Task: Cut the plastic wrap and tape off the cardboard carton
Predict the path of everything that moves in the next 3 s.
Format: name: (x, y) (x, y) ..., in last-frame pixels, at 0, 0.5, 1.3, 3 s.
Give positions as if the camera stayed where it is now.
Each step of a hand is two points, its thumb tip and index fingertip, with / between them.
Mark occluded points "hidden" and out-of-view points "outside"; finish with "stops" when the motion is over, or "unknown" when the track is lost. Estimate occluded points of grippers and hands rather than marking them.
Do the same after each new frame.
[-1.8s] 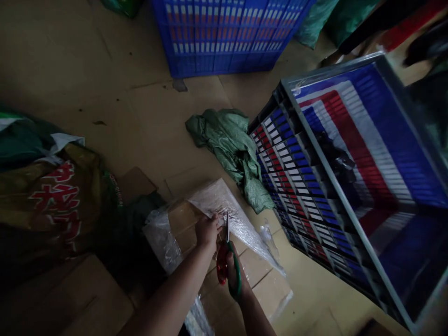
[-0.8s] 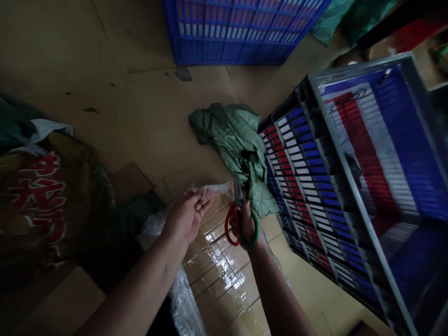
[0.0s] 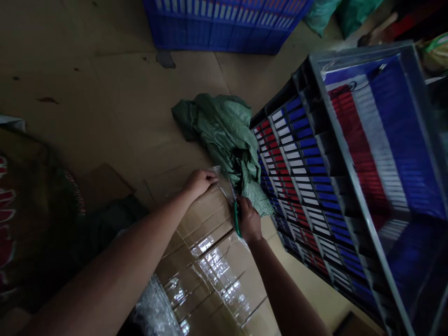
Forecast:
red and green handled scissors: (235, 207) (239, 201) (193, 294) (46, 262)
clear plastic wrap: (216, 175) (202, 175) (136, 277) hidden
left hand: (216, 179)/(217, 181) (196, 171)/(195, 172) (152, 277)/(154, 277) unknown
right hand: (237, 208)/(234, 198) (231, 199)/(232, 195) (181, 315)/(190, 291) (37, 291)/(49, 252)

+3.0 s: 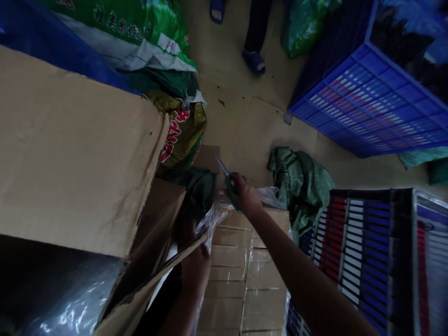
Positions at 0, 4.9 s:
red and green handled scissors: (229, 181) outside
right hand: (221, 190)/(227, 177) outside

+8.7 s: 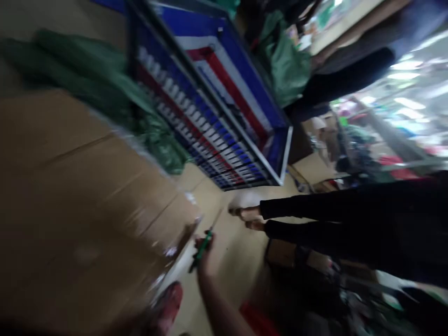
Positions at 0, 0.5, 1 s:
clear plastic wrap: (130, 142) (137, 158) (144, 173)

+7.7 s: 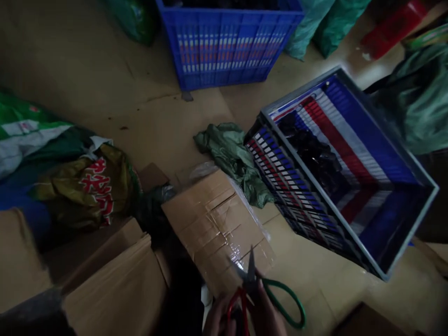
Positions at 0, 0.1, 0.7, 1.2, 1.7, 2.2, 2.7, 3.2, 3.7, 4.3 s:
red and green handled scissors: (255, 291) (262, 273) (219, 216) (218, 213) (217, 212) (240, 254) (229, 207) (229, 208) (222, 204) (242, 223)
left hand: (221, 305)/(226, 287) (217, 281)/(221, 266) (187, 197)/(191, 187) (188, 197)/(192, 186) (188, 197)/(192, 187) (204, 225)/(212, 218) (208, 225)/(213, 218) (204, 220)/(209, 212) (203, 217)/(208, 207) (205, 206)/(209, 208)

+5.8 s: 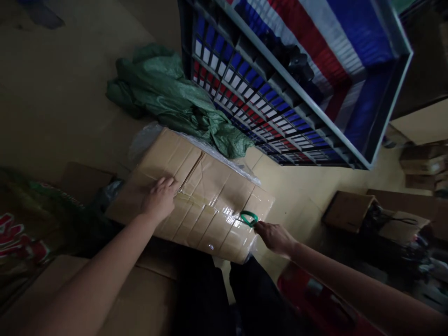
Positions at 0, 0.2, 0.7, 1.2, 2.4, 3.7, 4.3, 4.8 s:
red and green handled scissors: (253, 223) (259, 199) (215, 177) (215, 177) (215, 177) (216, 174) (253, 216) (241, 220)
taped cardboard carton: (192, 198) (192, 198) (192, 198) (192, 198) (200, 202) (199, 201) (195, 201) (199, 203)
left hand: (169, 193)/(178, 192) (172, 192)/(178, 194) (177, 187)/(181, 190) (173, 187)/(181, 191) (177, 209)/(188, 209) (228, 227)/(227, 221) (229, 225)/(229, 223) (230, 228)/(230, 231)
right hand: (258, 232)/(253, 233) (257, 208)/(253, 205) (196, 190)/(201, 190) (197, 189)/(196, 190) (208, 219)/(207, 217) (232, 175)/(228, 170) (264, 228)/(262, 227) (259, 229)/(251, 227)

